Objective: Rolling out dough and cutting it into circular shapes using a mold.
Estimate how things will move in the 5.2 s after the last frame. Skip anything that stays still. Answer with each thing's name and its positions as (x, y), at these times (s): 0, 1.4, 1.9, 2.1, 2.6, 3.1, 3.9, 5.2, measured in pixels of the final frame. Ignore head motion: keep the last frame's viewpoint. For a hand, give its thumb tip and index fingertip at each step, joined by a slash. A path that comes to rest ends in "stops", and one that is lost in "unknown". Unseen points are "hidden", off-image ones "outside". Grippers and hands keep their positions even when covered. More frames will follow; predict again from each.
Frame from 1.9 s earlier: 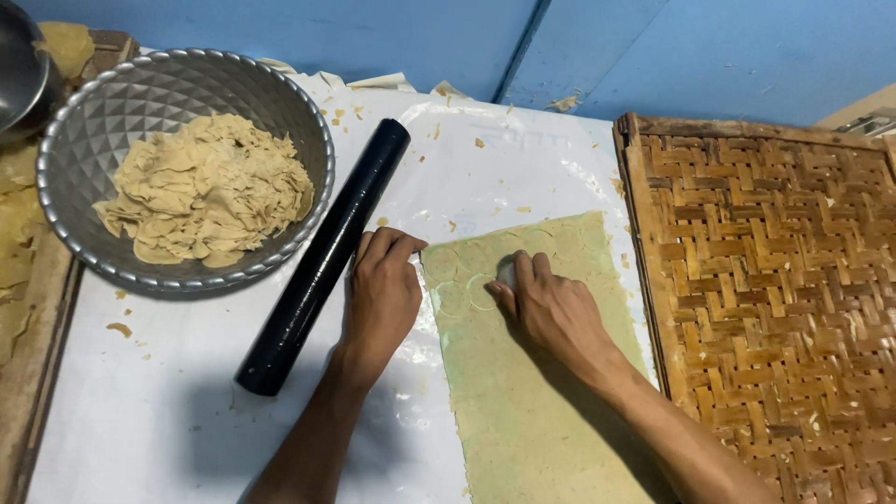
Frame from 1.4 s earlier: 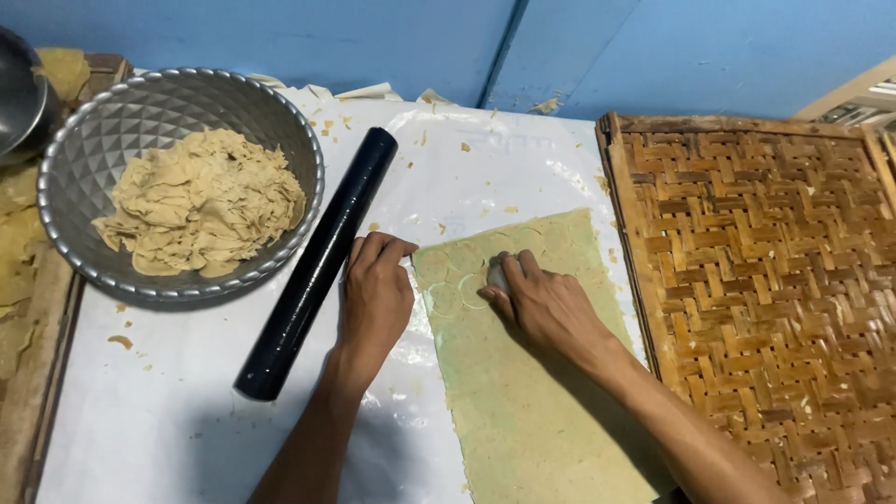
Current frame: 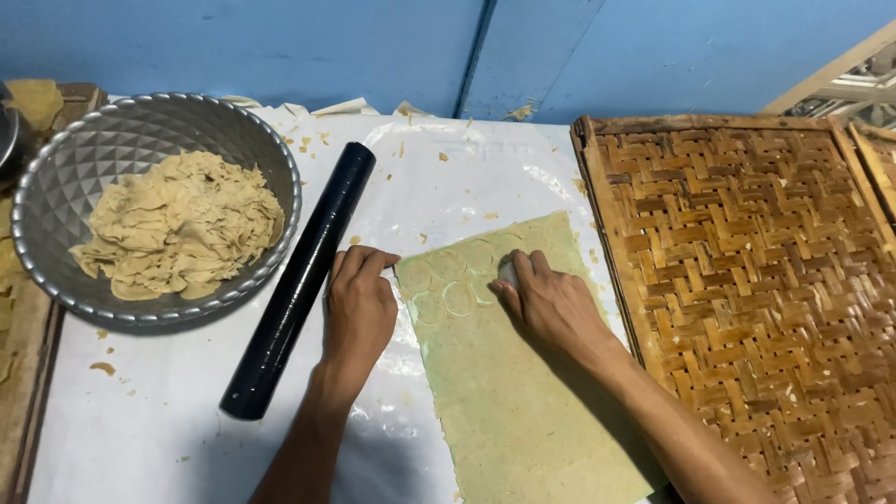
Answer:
small white round mold: (511, 273) (546, 271) (569, 265) (569, 260) (573, 255) (436, 340) (444, 329) (469, 324)
right hand: (501, 282)/(512, 264) (534, 277)/(544, 262) (561, 271)/(571, 252) (559, 266)/(574, 255) (561, 263)/(577, 251) (418, 357)/(447, 318) (438, 343)/(450, 312) (460, 339)/(470, 304)

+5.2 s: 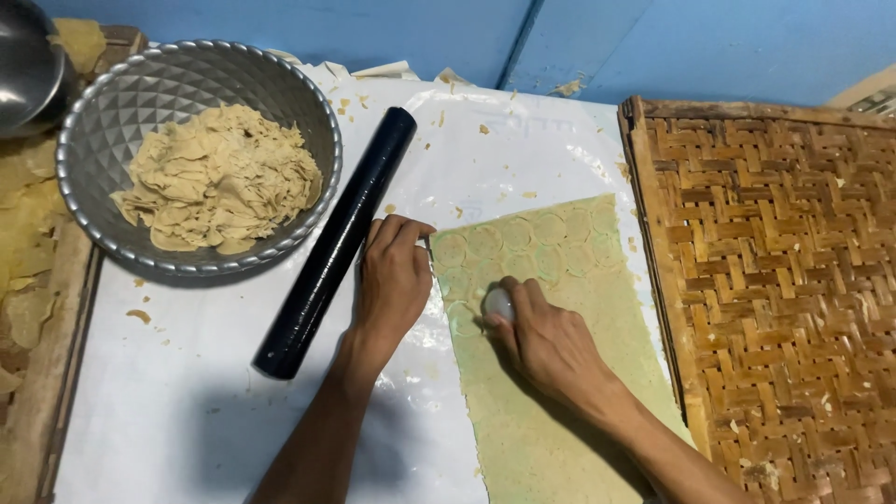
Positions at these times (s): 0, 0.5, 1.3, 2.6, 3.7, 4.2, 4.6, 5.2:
small white round mold: (500, 304) (539, 305) (527, 297) (562, 288) (593, 283) (590, 284) (631, 297) (621, 287)
left hand: (414, 246)/(432, 239) (428, 235)/(431, 241) stops
right hand: (490, 318)/(501, 284) (531, 321)/(544, 286) (519, 313)/(531, 282) (555, 299)/(562, 277) (581, 290)/(595, 278) (580, 294)/(590, 276) (625, 309)/(640, 288) (615, 289)/(625, 284)

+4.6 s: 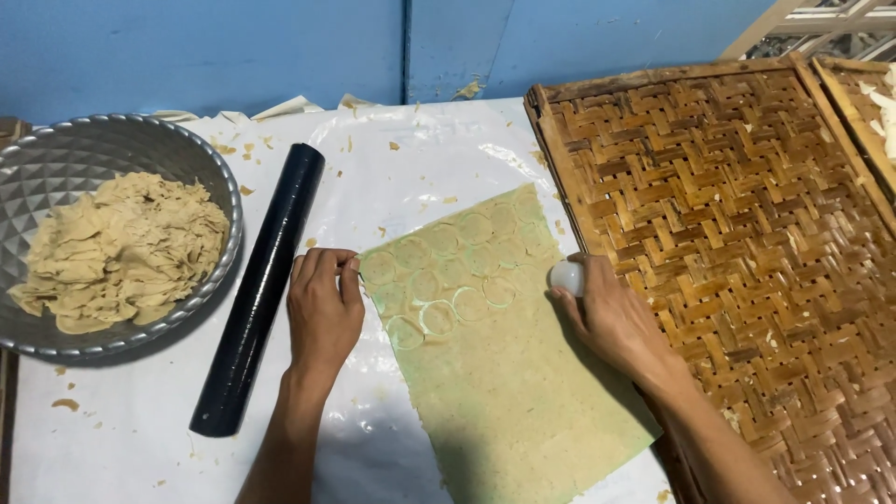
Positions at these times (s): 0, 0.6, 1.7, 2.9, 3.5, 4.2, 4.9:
small white round mold: (566, 279) (552, 270) (534, 201) (404, 298) (446, 294) (438, 293) (486, 289)
green board with rolled dough sheet: (501, 350) (501, 350) (491, 328) (482, 303) (484, 306) stops
left hand: (352, 263)/(355, 267) (352, 266)/(356, 270) (366, 249)/(363, 258) (365, 228)/(369, 213) stops
right hand: (561, 292)/(573, 267) (545, 275)/(557, 267) (530, 181)/(517, 203) (397, 315)/(412, 282) (439, 316)/(446, 277) (424, 304)/(446, 277) (478, 301)/(488, 271)

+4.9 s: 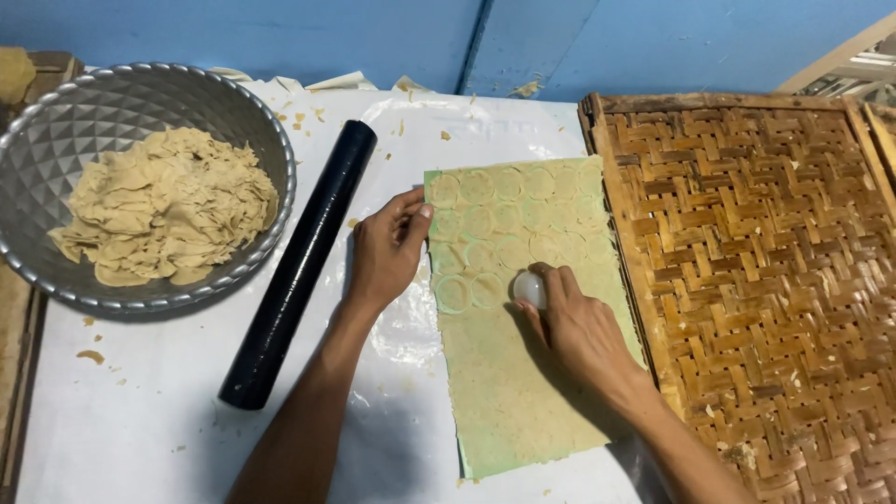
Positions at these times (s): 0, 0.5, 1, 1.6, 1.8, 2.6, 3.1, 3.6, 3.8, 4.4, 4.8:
small white round mold: (529, 290) (514, 282) (510, 281) (555, 287) (550, 279) (584, 270) (562, 264) (551, 266) (552, 263) (588, 273) (586, 270)
green board with rolled dough sheet: (533, 308) (532, 306) (529, 310) (534, 312) (532, 310) (529, 308) (504, 294) (506, 294) (505, 297) (509, 301) (510, 302)
left hand: (423, 210)/(423, 194) (423, 213)/(423, 196) (421, 212)/(421, 195) (425, 213)/(424, 195) (423, 213)/(422, 194) (416, 226)/(417, 186) (397, 208)/(393, 179) (399, 211)/(395, 185) stops
right hand: (521, 301)/(531, 272) (501, 297)/(519, 272) (496, 290)/(512, 269) (547, 298)/(557, 275) (542, 292)/(556, 278) (572, 270)/(581, 258) (551, 279)/(564, 254) (546, 269)/(557, 258) (542, 269)/(552, 257) (582, 281)/(591, 261) (579, 277)/(587, 265)

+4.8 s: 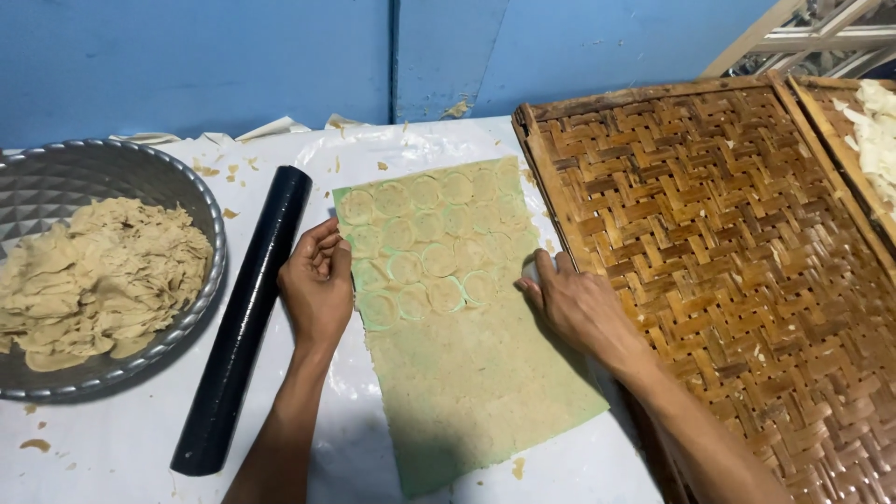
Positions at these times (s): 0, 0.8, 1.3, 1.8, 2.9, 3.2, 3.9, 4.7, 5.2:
small white round mold: (535, 272) (518, 420) (461, 328) (390, 318) (427, 311) (418, 307) (447, 297) stops
green board with rolled dough sheet: (463, 316) (466, 313) (456, 279) stops
left hand: (345, 247)/(336, 221) (345, 247)/(341, 221) (334, 242)/(326, 206) (338, 243)/(332, 209) (340, 246)/(332, 210) (340, 245)/(333, 211) (342, 243)/(335, 216) (339, 240)/(336, 221) (339, 240)/(336, 225)
right hand: (528, 281)/(536, 267) (503, 441)/(516, 400) (456, 345)/(465, 303) (380, 334)/(403, 299) (428, 331)/(430, 290) (408, 317)/(428, 292) (439, 309)/(449, 282) (443, 309)/(457, 279) (442, 308)/(455, 278)

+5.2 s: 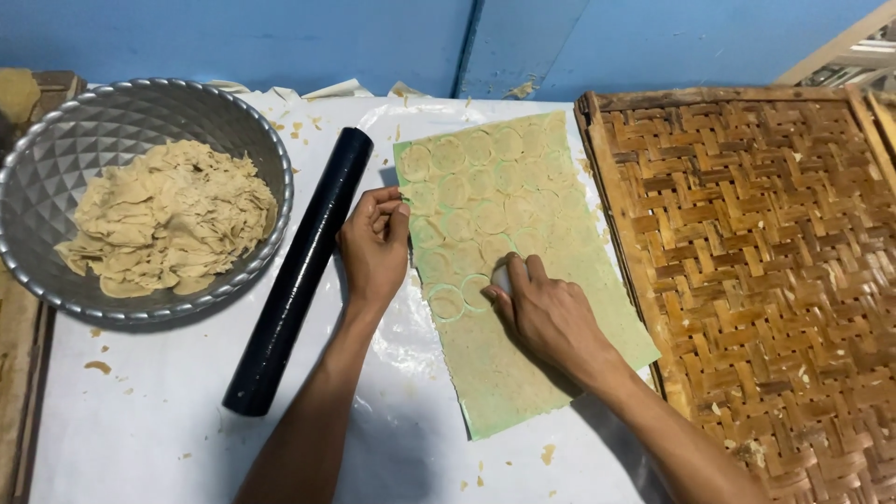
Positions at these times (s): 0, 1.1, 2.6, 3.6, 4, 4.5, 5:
small white round mold: (503, 277) (537, 272) (609, 254) (587, 257) (560, 402) (577, 323) (449, 309)
green board with rolled dough sheet: (514, 266) (513, 269) (507, 266) (505, 270) (510, 268) (512, 249) (514, 244)
left hand: (404, 209)/(403, 194) (404, 209)/(405, 194) (395, 207)/(394, 190) (396, 207)/(394, 190) (405, 207)/(405, 181) (424, 226)/(410, 178) (427, 224)/(410, 175)
right hand: (495, 290)/(509, 263) (526, 284)/(544, 265) (599, 259)/(613, 243) (582, 267)/(588, 256) (540, 417)/(560, 377) (562, 340)/(584, 298) (443, 322)/(453, 288)

